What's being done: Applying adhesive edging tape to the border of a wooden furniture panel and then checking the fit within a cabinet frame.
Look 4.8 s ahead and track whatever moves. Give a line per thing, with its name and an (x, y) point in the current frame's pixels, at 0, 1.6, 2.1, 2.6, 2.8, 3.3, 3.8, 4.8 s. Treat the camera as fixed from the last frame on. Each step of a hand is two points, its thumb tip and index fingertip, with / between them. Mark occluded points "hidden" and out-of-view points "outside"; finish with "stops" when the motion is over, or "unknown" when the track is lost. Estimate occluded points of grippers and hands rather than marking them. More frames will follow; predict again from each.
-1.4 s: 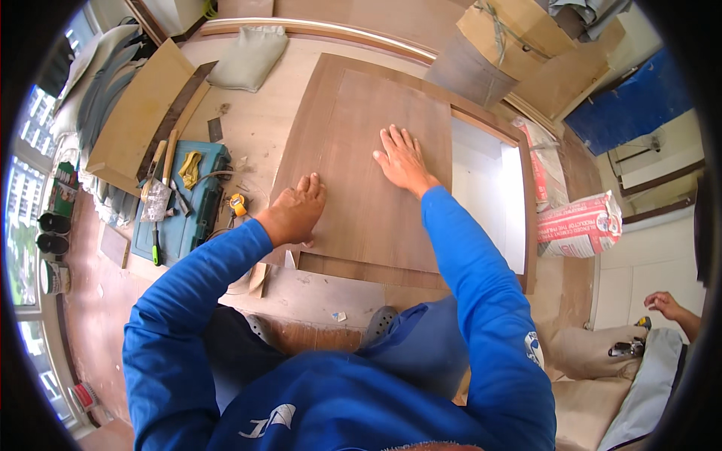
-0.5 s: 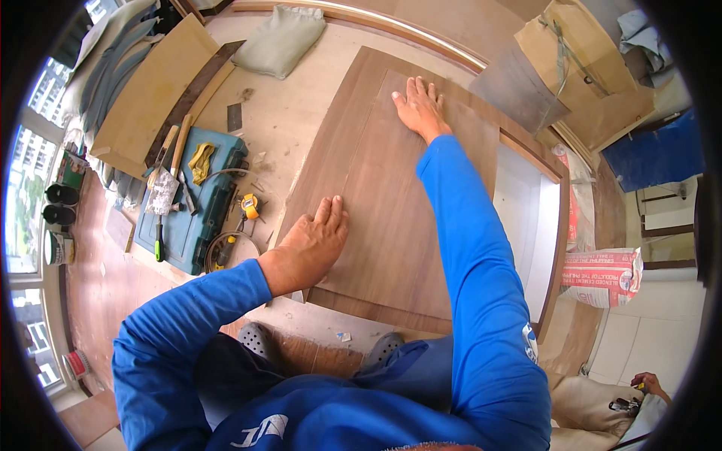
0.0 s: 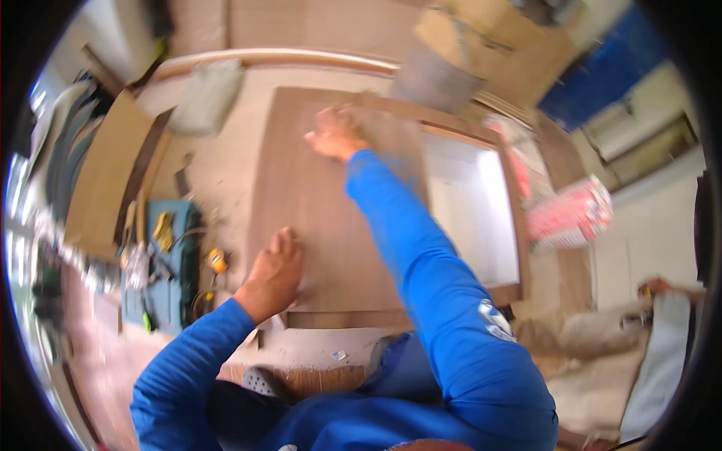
brown wooden cabinet door panel: (363, 203) (364, 204) (364, 204) (378, 199) (367, 194) (364, 203) (404, 199) (416, 208)
right hand: (311, 132)/(324, 110) (438, 210)/(437, 211) (437, 210)/(438, 209) (444, 199)/(433, 210) (438, 200)/(429, 210) (433, 196)/(426, 206) (468, 204)/(463, 213) (326, 222)/(298, 199)

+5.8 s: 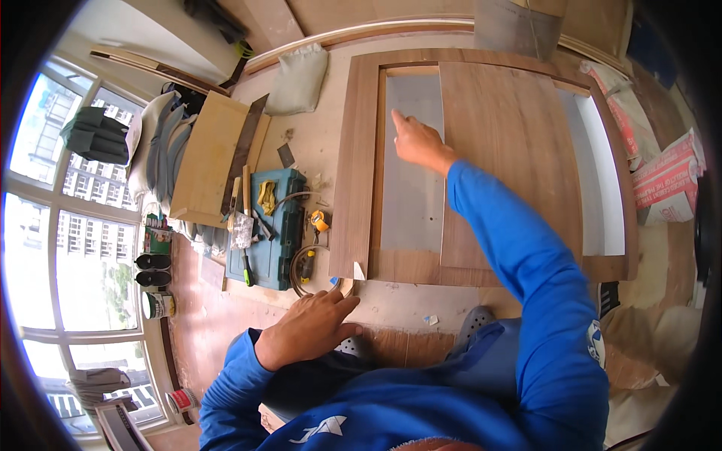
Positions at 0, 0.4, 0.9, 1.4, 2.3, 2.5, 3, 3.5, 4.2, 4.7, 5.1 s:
left hand: (358, 324)/(355, 297) (343, 330)/(336, 302) (334, 326)/(326, 300) (341, 333)/(337, 301) (439, 186)/(431, 186) (448, 183)/(451, 191) (453, 179)/(460, 188) (460, 180)/(469, 187) (470, 186)/(465, 192) (471, 193)/(462, 197) (469, 192)/(461, 194)
right hand: (400, 136)/(396, 110) (405, 95)/(411, 69) (406, 92)/(407, 63) (401, 63)/(409, 71) (572, 180)/(564, 195) (574, 181)/(566, 195) (577, 179)/(574, 188) unknown

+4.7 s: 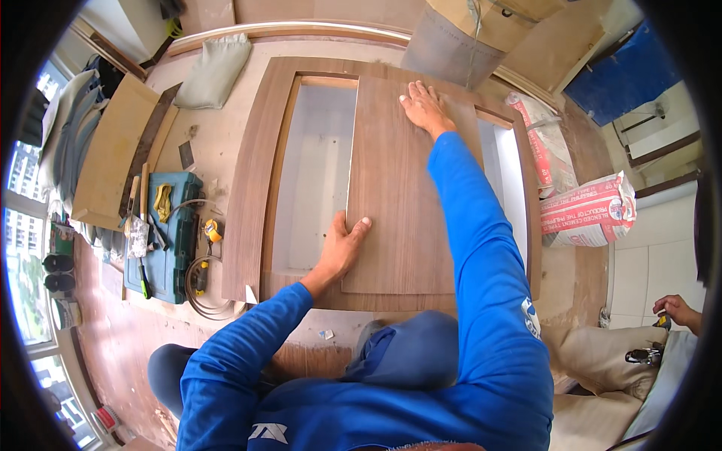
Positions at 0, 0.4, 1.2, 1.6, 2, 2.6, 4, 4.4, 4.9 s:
left hand: (368, 216)/(358, 217) (366, 215)/(358, 214) (370, 214)/(358, 217) (375, 209)/(365, 213) (383, 210)/(368, 208) (382, 206)/(371, 206) (373, 207)/(364, 206) stops
right hand: (405, 93)/(414, 79) (402, 98)/(405, 83) (390, 104)/(404, 87) (408, 165)/(419, 138) (467, 197)/(490, 185) (474, 195)/(497, 187) (478, 196)/(489, 202) stops

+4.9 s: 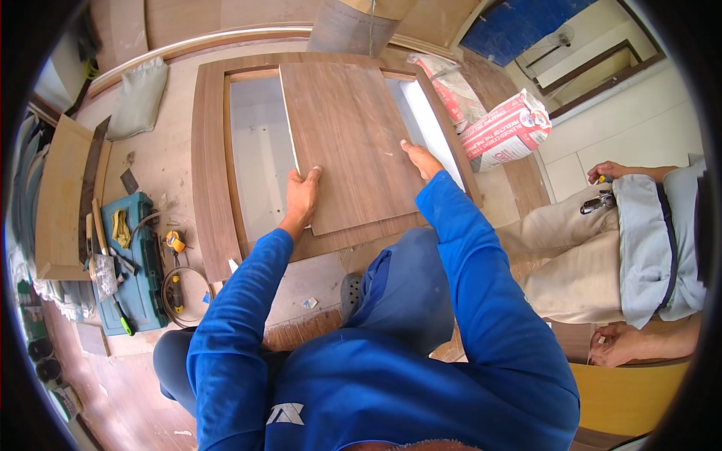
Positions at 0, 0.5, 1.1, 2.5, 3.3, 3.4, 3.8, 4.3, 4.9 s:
brown wooden cabinet door panel: (351, 141) (354, 138) (357, 137) (522, 93) (549, 113) (543, 104) (496, 53) outside (250, 15)
left hand: (317, 165)/(309, 173) (319, 163)/(312, 172) (323, 161)/(315, 172) (447, 173)/(431, 161) (458, 201)/(439, 170) (460, 193)/(436, 158) (394, 110)/(356, 111) (190, 50)/(205, 50) (187, 85)/(219, 71)
right hand: (402, 137)/(408, 144) (403, 136)/(412, 146) (414, 133)/(419, 145) (497, 126)/(476, 115) (513, 167)/(495, 146) (513, 163)/(494, 142) (508, 141)/(495, 125) unknown

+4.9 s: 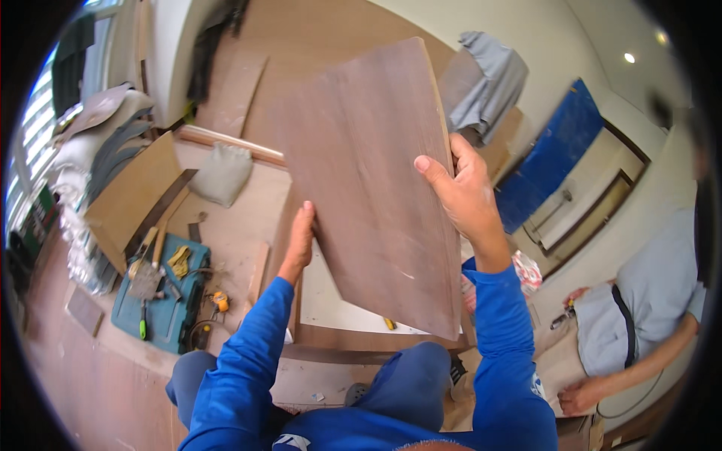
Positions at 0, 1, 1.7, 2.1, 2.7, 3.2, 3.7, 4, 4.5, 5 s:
brown wooden cabinet door panel: (378, 186) (415, 218) (375, 282) (348, 279) (337, 280) (338, 277) (338, 276) (340, 277) (345, 280) (351, 282)
left hand: (310, 199)/(326, 200) (348, 200)/(349, 207) (335, 256)/(323, 252) (317, 255)/(305, 249) (306, 253)/(297, 250) (304, 253)/(297, 252) (300, 311)/(300, 271) (295, 334)/(299, 290) unknown
right hand: (426, 154)/(428, 144) (476, 137)/(470, 140) (416, 240)/(410, 247) (394, 241)/(389, 249) (381, 241)/(378, 248) (381, 237)/(376, 246) (378, 240)/(375, 249) (379, 239)/(372, 249) (391, 245)/(395, 244) (381, 302)/(390, 284)

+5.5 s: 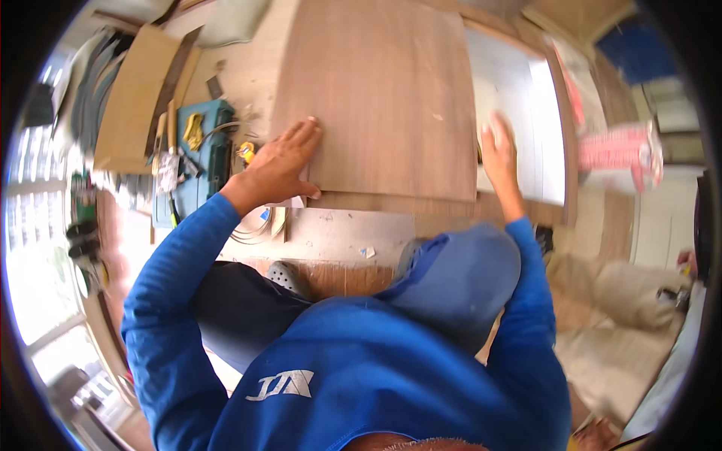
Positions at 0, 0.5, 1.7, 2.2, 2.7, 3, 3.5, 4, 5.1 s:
brown wooden cabinet door panel: (395, 96) (389, 86) (387, 82) (397, 84) (398, 86) (393, 93) (386, 93) (378, 99) (379, 99)
left hand: (308, 186)/(314, 125) (333, 125)/(325, 69) (331, 124)/(323, 63) unknown
right hand: (477, 121)/(488, 106) (474, 125)/(471, 125) (474, 127)/(470, 126) (475, 125)/(470, 125) (474, 127)/(470, 126) (465, 123)/(457, 121) (468, 119)/(453, 124) (505, 166)/(510, 168) (596, 173)/(606, 168)

